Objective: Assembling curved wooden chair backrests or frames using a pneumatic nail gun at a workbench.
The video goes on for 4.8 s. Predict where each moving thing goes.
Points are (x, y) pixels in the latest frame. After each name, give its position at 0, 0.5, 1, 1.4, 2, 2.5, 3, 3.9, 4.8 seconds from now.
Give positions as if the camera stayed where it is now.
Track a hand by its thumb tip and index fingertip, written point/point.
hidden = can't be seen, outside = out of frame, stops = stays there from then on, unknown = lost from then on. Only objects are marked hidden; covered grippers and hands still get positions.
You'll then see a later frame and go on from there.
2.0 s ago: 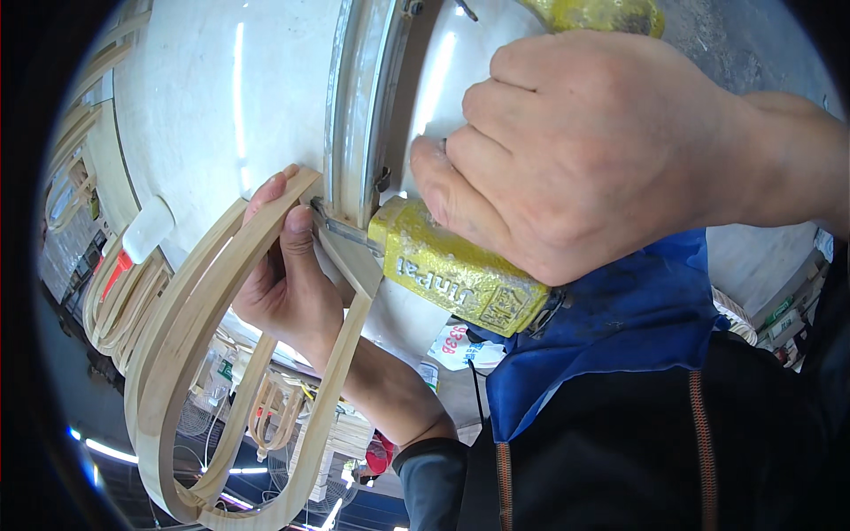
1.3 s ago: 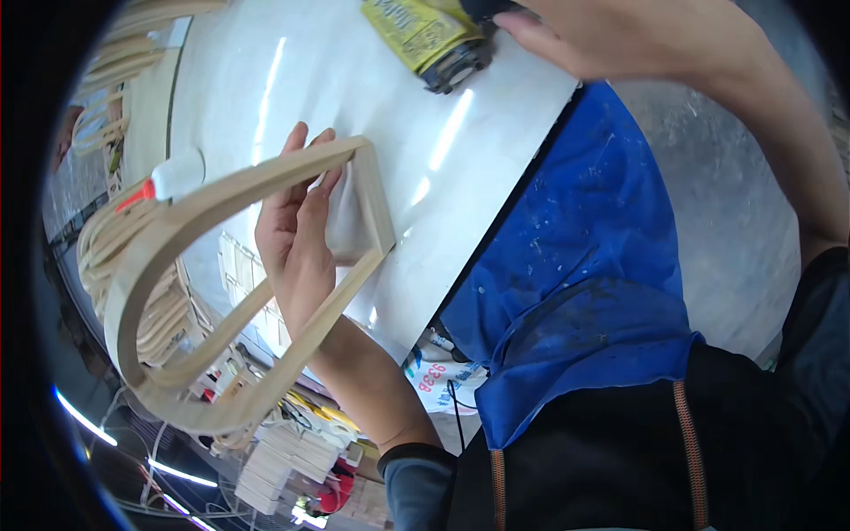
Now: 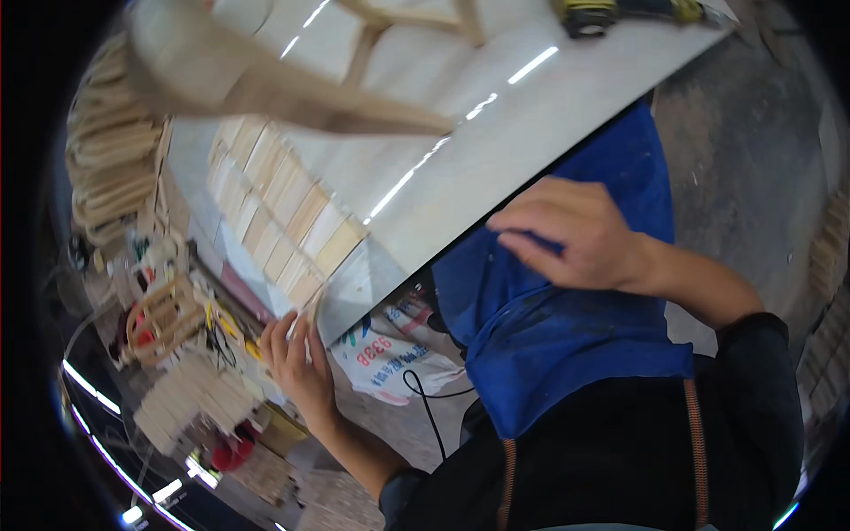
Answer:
yellow pneumatic nail gun: (618, 11) (618, 11) (618, 11) (618, 11) (618, 11) (594, 16) (626, 137) (593, 145) (597, 139)
arched wooden frame: (305, 66) (305, 66) (317, 69) (331, 71) (330, 61) (310, 56) (316, 57) (331, 72) (304, 62)
short wooden slat: (308, 305) (479, 192) (462, 111) (453, 122) (464, 78) (467, 83) (463, 78) (455, 79) (452, 80)
left hand: (317, 328)/(309, 312) (467, 215)/(440, 187) (445, 142)/(434, 99) (459, 144)/(443, 106) (460, 142)/(448, 105) (463, 139)/(460, 108) (457, 137)/(451, 100) (447, 137)/(444, 97) (444, 138)/(441, 97)
right hand: (514, 232)/(504, 212) (520, 189)/(508, 162) (493, 104)/(486, 91) (480, 106)/(475, 101) (483, 108)/(470, 98) (644, 16)/outside (614, 166)/(612, 171) (570, 144)/(590, 179) (576, 139)/(574, 171)

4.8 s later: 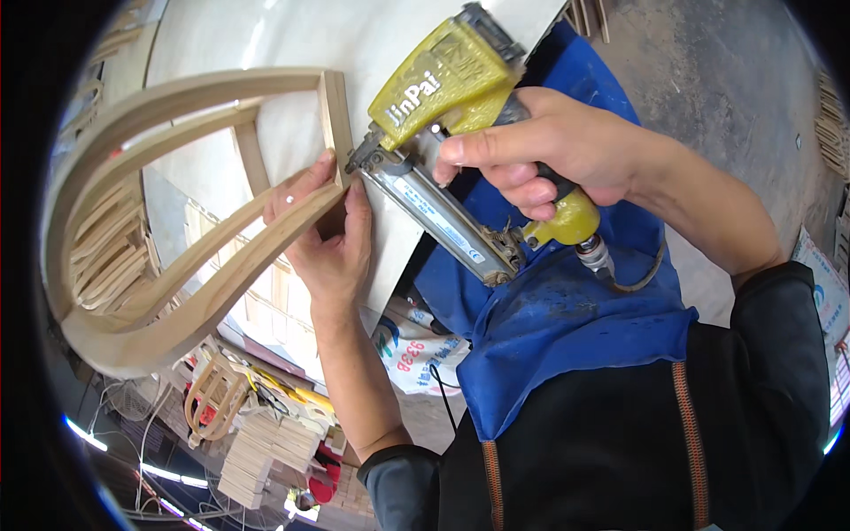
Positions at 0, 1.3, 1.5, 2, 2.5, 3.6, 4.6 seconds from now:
yellow pneumatic nail gun: (475, 143) (458, 111) (472, 116) (467, 89) (460, 109) (464, 81) outside
arched wooden frame: (193, 212) (192, 228) (195, 225) (196, 229) (200, 227) (198, 232) (209, 200)
short wooden slat: (336, 127) (343, 146) (344, 144) (342, 147) (340, 152) (340, 149) (346, 132)
left hand: (355, 186)/(328, 156) (324, 105)/(308, 73) (324, 105)/(307, 73) (321, 105)/(306, 73) (319, 98)/(309, 73) (315, 99)/(309, 74) (307, 116)/(297, 72)
right hand: (452, 156)/(473, 184) (491, 90)/(456, 62) (503, 75)/(467, 51) (469, 50)/(458, 27) (480, 66)/(501, 57) (467, 45)/(475, 24) outside

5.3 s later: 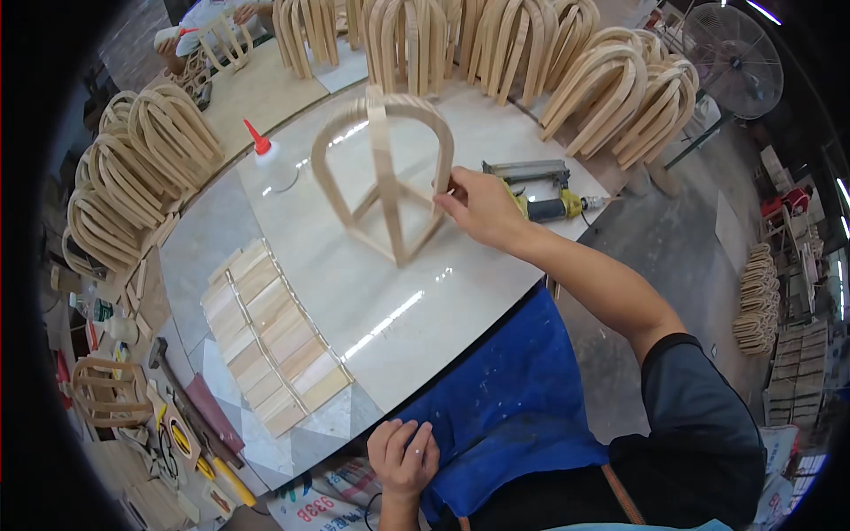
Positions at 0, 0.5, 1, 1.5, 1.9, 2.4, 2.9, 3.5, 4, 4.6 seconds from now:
arched wooden frame: (385, 179) (328, 112) stops
short wooden slat: (424, 236) (342, 164) (342, 164) hidden hidden hidden hidden hidden hidden hidden
arched wooden frame: (405, 46) (405, 46) (414, 51) (483, 139) (384, 250) (369, 229) (366, 252) (346, 256) (349, 259) (349, 261)
short wooden slat: (325, 389) (325, 389) (325, 389) (325, 389) (332, 388) (494, 346) (518, 272) (466, 298) (467, 297) (459, 277)
left hand: (425, 436)/(429, 428) (409, 385)/(404, 374) (412, 385)/(400, 371) (352, 407)/(330, 384) (325, 409)/(314, 384) (459, 381)/(458, 369) (443, 313)/(423, 296) (432, 326)/(409, 299) (431, 328)/(418, 307) (432, 330)/(422, 310)
right hand: (439, 199)/(443, 191) (402, 107)/(411, 92) outside (575, 82)/(556, 66) (466, 230)/(468, 207) (489, 370)/(480, 346) (502, 299)/(492, 289) (451, 298)/(443, 295) (449, 300)/(446, 299) (443, 304)/(439, 299)

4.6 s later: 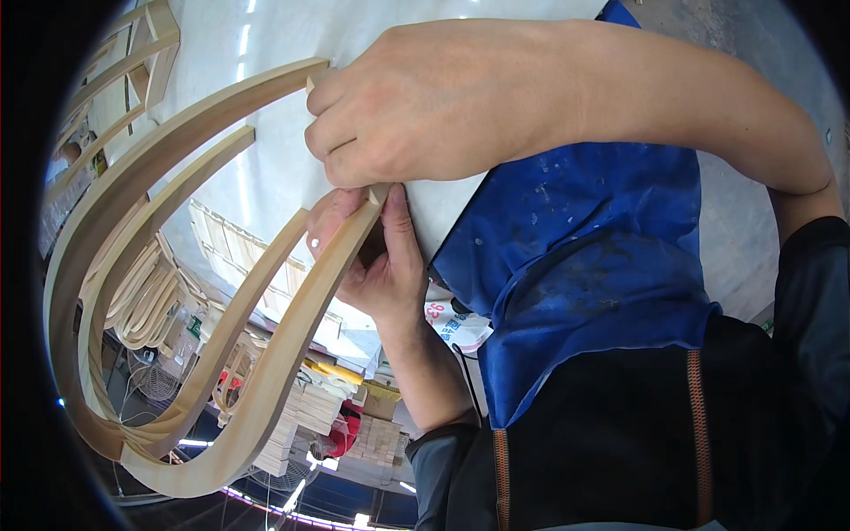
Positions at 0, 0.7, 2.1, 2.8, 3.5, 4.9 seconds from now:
yellow pneumatic nail gun: outside outside outside outside (719, 198) (527, 164)
arched wooden frame: (197, 281) (200, 275) (208, 246) (201, 227) (220, 218) (202, 272)
short wooden slat: (343, 139) (362, 128) (322, 187) hidden hidden (352, 139)
left hand: (396, 191)/(356, 182) (397, 191)/(358, 183) (394, 187)/(370, 175) (405, 164)/(382, 159) (416, 159)/(391, 158) (383, 192)/(347, 175)
right hand: (370, 173)/(367, 156) (374, 187)/(375, 161) (410, 112)/(326, 144) outside (705, 256)/(691, 181) (498, 168)/(495, 187)

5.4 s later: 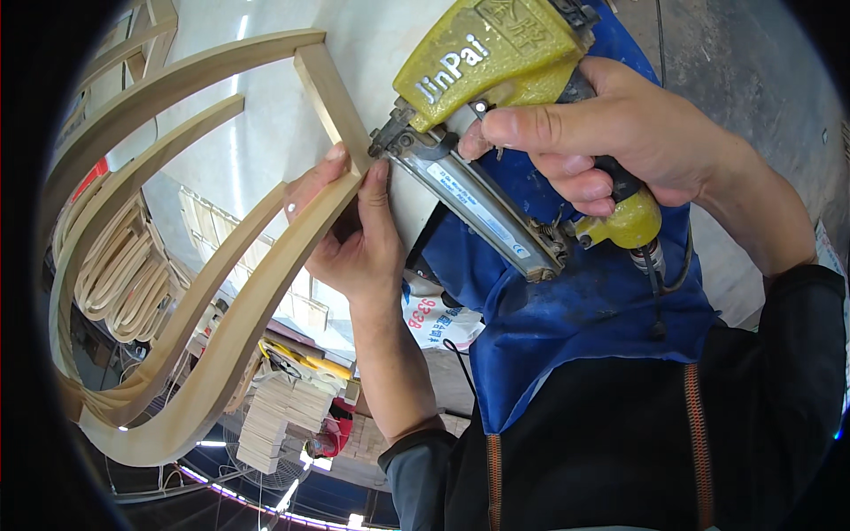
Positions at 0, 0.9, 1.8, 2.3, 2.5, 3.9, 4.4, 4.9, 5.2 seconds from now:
yellow pneumatic nail gun: (507, 126) (505, 121) (509, 116) (768, 60) outside (628, 94) (668, 14) (667, 4) (673, 15)
arched wooden frame: (193, 252) (204, 221) (192, 223) (133, 286) (139, 258) (138, 270) stops
short wooden slat: (332, 106) (333, 101) (336, 91) (332, 110) (332, 100) (316, 114) stops
left hand: (370, 169)/(335, 149) (375, 167)/(335, 155) (365, 169)/(324, 155) (353, 204)/(321, 163) (324, 182)/(299, 145) (593, 96)/(650, 152) (333, 360)/(330, 351) (332, 383)/(338, 385) (336, 372)/(339, 374)
right hand: (486, 129)/(484, 158) (490, 136)/(492, 156) (488, 123)/(493, 163) (803, 133)/(766, 59) outside (672, 7)/(645, 30) unknown

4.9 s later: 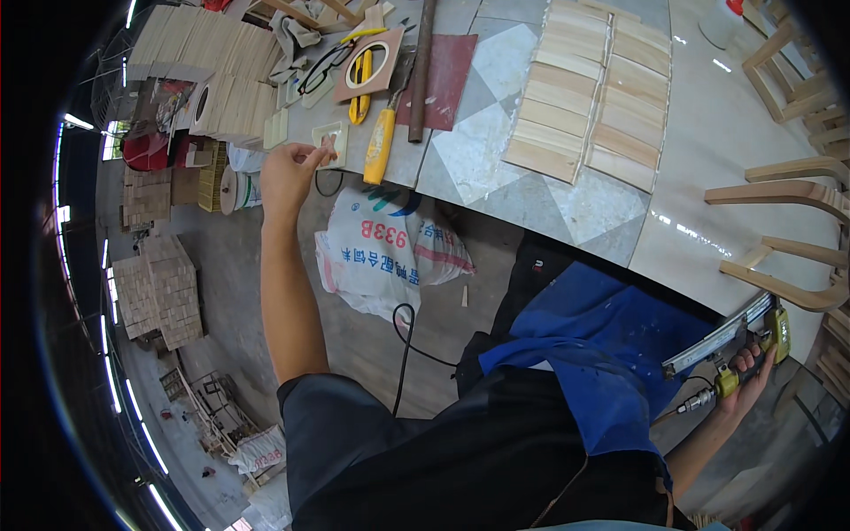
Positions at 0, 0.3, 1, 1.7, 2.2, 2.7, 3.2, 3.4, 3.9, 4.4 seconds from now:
yellow pneumatic nail gun: (741, 345) (740, 348) (721, 347) (721, 341) (736, 346) (738, 346) (739, 343) stops
copper-colored nail strip: (329, 145) (330, 145) (435, 154) (732, 342) (752, 343) (747, 321) (763, 332) (767, 324) (769, 322) hidden
left hand: (322, 149)/(311, 156) (331, 151)/(323, 154) (398, 153)/(399, 160) (699, 309)/(693, 311) (729, 317)/(724, 311) (743, 286)/(738, 280) (715, 335)/(735, 312) (706, 352)/(739, 314) (707, 360)/(745, 314) (702, 393)/(753, 319)
right hand: (773, 349)/(762, 340) (772, 348)/(761, 339) (756, 346)/(741, 334) (752, 344)/(747, 333) (752, 351)/(744, 335) (751, 352)/(743, 336) (751, 352)/(743, 335) (751, 352)/(743, 333) (752, 352)/(742, 336) (752, 351)/(740, 340)

